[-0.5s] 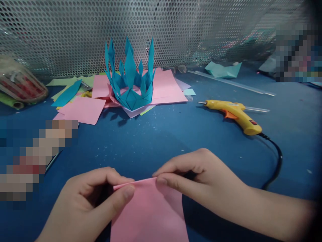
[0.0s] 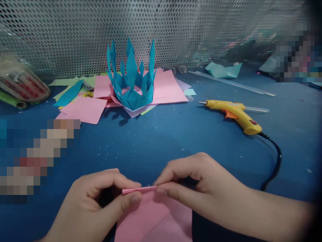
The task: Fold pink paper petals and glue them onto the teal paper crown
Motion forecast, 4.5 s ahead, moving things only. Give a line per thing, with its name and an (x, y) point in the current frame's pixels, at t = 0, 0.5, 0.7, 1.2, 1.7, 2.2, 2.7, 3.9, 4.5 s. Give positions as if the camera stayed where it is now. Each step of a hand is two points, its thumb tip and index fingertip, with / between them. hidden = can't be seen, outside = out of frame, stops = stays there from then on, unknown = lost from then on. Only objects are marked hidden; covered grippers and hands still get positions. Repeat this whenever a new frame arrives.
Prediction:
large pink paper sheet: (155, 218) (159, 224) (159, 222) (148, 206) (136, 222) (143, 213) (155, 204) (173, 202) (191, 213)
right hand: (172, 190)/(170, 201) (169, 194)/(167, 204) (168, 193)/(169, 204) (179, 152)/(180, 165) (171, 155)/(170, 158) (176, 150)/(182, 154) (187, 139)/(185, 141) (185, 137)/(184, 144) (186, 187)/(180, 184)

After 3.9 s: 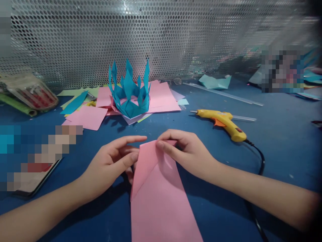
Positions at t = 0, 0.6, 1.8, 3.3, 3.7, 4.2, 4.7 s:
large pink paper sheet: (161, 198) (175, 207) (151, 148) (204, 180) (176, 183) (171, 177) (178, 181)
left hand: (161, 150)/(164, 140) (162, 152)/(168, 150) (138, 162)/(149, 166) (164, 173)/(161, 191) (155, 157)/(156, 165) (153, 155)/(158, 150) (152, 161)/(157, 158)
right hand: (175, 142)/(174, 148) (172, 185)/(167, 183) (195, 147)/(207, 153) (208, 100)/(179, 114) (181, 155)/(174, 143) (188, 143)/(185, 152) (186, 151)/(168, 149)

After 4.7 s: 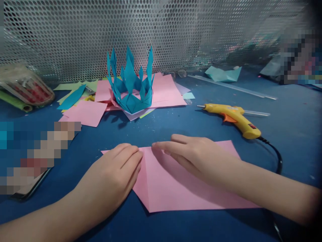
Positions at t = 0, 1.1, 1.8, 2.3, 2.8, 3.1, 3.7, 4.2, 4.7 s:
large pink paper sheet: (184, 183) (182, 198) (187, 199) (196, 198) (201, 178) (204, 179) (205, 177) (207, 177) (210, 173)
small pink paper square: hidden hidden (128, 164) (131, 166) (133, 163) stops
left hand: (154, 161)/(160, 157) (146, 167)/(163, 154) (142, 180)/(162, 162) (156, 181)/(166, 172) (164, 184)/(174, 172) (162, 207)/(175, 177) (156, 198)/(175, 171) (154, 198)/(176, 177) (151, 213)/(181, 190)
right hand: (191, 149)/(171, 147) (182, 163)/(166, 154) (190, 168)/(170, 154) (189, 160)/(172, 152) (192, 146)/(173, 143) (190, 147)/(174, 145) (190, 152)/(174, 146) (192, 151)/(175, 145) (196, 149)/(177, 144)

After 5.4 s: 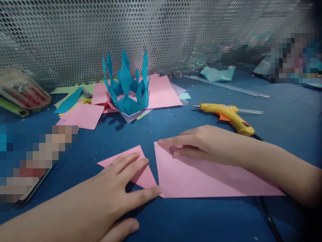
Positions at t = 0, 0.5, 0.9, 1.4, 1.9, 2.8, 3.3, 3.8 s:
large pink paper sheet: (209, 171) (211, 165) (198, 147) (198, 143) stops
small pink paper square: (132, 165) (132, 165) (133, 162) (131, 150) (135, 147) (138, 173) (145, 186) (149, 189)
left hand: (146, 213)/(179, 195) (152, 217)/(182, 198) (151, 169)/(153, 139) (151, 157)/(145, 165) (150, 156)/(146, 162) (147, 179)/(165, 184) outside (164, 241)/(194, 208)
right hand: (194, 148)/(178, 144) (196, 144)/(179, 140) (191, 126)/(181, 115) (183, 161)/(175, 149) unknown

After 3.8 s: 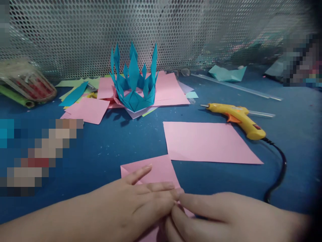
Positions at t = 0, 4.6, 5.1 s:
small pink paper square: (153, 185) (148, 170) (147, 171)
right hand: outside (184, 164)/(164, 164) (183, 166)/(166, 174)

